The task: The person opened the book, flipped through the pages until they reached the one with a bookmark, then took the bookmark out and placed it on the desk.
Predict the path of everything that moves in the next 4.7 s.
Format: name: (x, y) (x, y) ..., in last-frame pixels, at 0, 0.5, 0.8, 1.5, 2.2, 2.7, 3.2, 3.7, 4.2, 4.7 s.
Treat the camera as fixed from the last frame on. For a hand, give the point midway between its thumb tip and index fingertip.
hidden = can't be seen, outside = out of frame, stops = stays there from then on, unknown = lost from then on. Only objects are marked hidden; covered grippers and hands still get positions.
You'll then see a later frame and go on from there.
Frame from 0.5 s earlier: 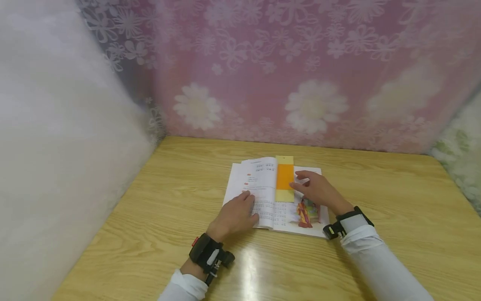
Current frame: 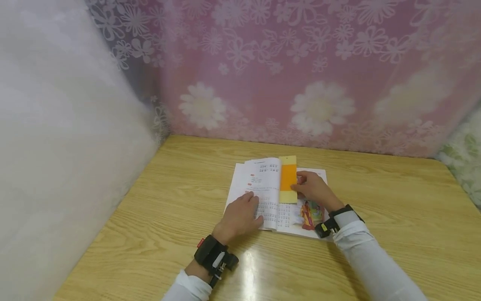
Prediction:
illustrated children's book: (278, 197) (278, 197) (278, 197) (278, 197) (278, 197) (281, 197) (284, 197) (285, 197) (286, 197) (293, 197)
yellow and orange bookmark: (289, 179) (301, 173) (331, 170) (363, 191) stops
left hand: (262, 208) (263, 211) (263, 211) (263, 211) (263, 209) (263, 203) (262, 191) (242, 175) (230, 180) (266, 183)
right hand: (297, 180) (312, 174) (342, 173) (373, 194) (367, 197) (357, 190) (354, 192) (356, 195) (357, 198) (357, 200)

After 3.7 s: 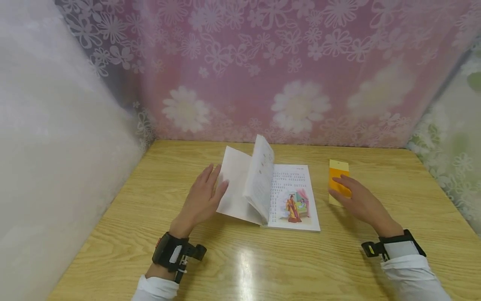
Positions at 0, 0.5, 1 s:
left hand: (226, 174) (216, 180) (250, 181)

